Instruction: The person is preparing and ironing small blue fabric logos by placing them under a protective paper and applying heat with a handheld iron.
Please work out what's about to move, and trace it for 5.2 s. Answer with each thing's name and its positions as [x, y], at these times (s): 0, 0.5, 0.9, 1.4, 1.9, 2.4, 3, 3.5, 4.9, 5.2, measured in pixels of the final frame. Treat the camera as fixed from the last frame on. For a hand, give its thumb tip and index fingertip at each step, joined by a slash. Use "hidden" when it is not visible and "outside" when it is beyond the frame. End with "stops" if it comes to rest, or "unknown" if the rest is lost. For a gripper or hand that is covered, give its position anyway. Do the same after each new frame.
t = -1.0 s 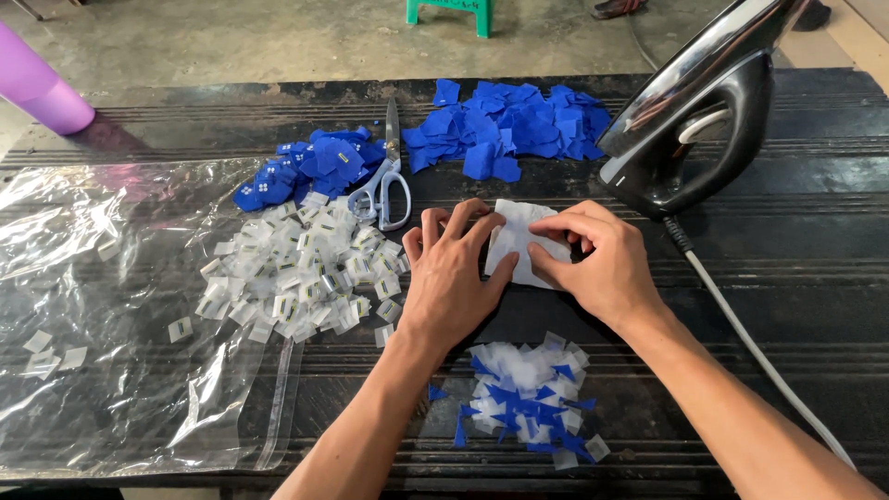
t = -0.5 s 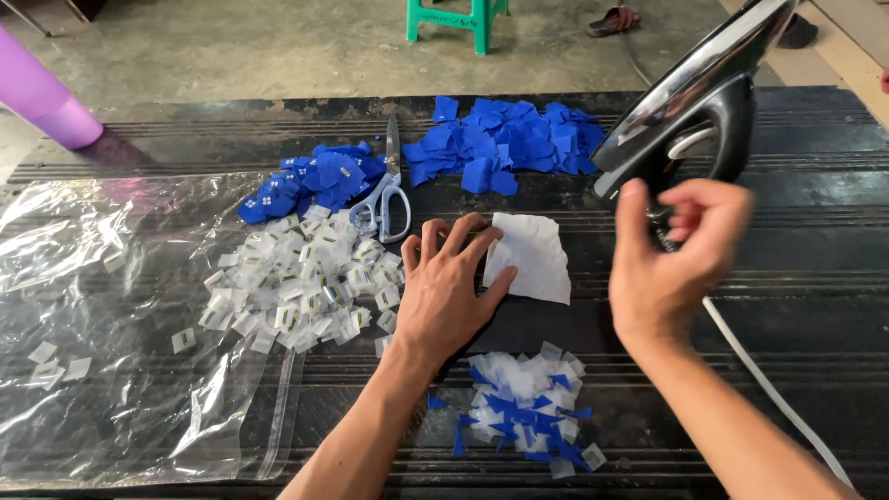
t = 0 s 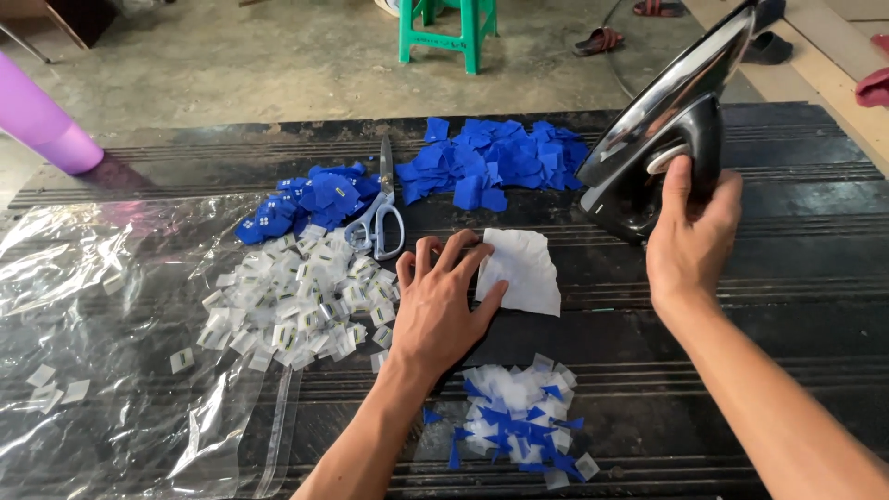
black and chrome clothes iron: [661, 143] [626, 195] [630, 260] [625, 268] [623, 266] [623, 265] [627, 259] [648, 130] [627, 155] [627, 155]
white protective paper: [520, 271] [520, 271] [520, 271] [520, 271] [520, 271] [520, 271] [520, 271] [520, 271] [455, 246] [437, 234]
left hand: [504, 285]/[489, 251] [508, 291]/[489, 253] [509, 291]/[490, 252] [508, 293]/[489, 252] [507, 291]/[489, 252] [507, 292]/[489, 251] [508, 291]/[487, 252] [495, 283]/[471, 251] [474, 266]/[461, 249] [465, 259]/[445, 243]
right hand: [685, 162]/[690, 187] [634, 120]/[676, 197] [583, 206]/[663, 236] [566, 232]/[631, 238] [564, 239]/[619, 230] [563, 233]/[622, 233] [570, 212]/[644, 238] [730, 68]/[703, 137] [667, 191]/[677, 199] [493, 284]/[493, 253]

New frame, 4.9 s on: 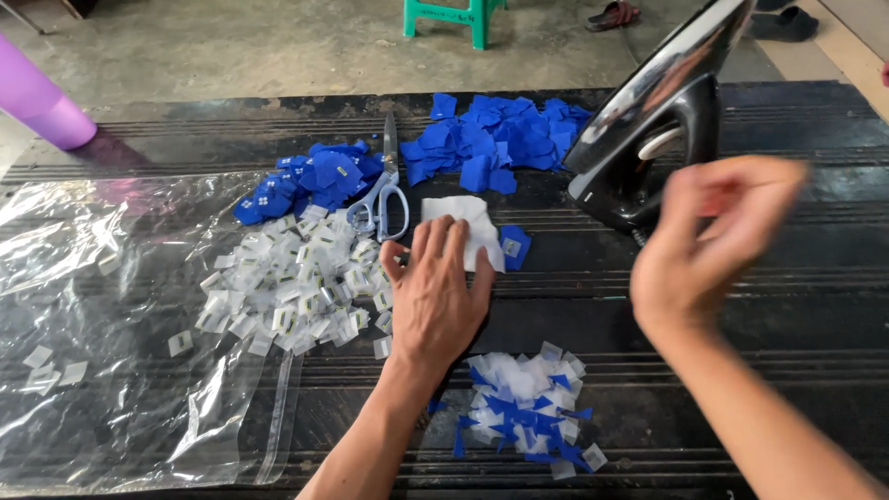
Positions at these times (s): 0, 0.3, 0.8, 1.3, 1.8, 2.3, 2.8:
white protective paper: [464, 229] [444, 217] [437, 216] stops
left hand: [483, 251]/[469, 232] [473, 243]/[452, 225] [491, 258]/[493, 222] [512, 260]/[501, 210] [506, 254]/[492, 214] [501, 251]/[487, 218] [498, 248]/[486, 218]
right hand: [696, 173]/[708, 182] [502, 270]/[502, 237] [512, 267]/[510, 230] [516, 270]/[521, 233] [517, 254]/[523, 235] [517, 256]/[512, 242] [518, 260]/[515, 246]

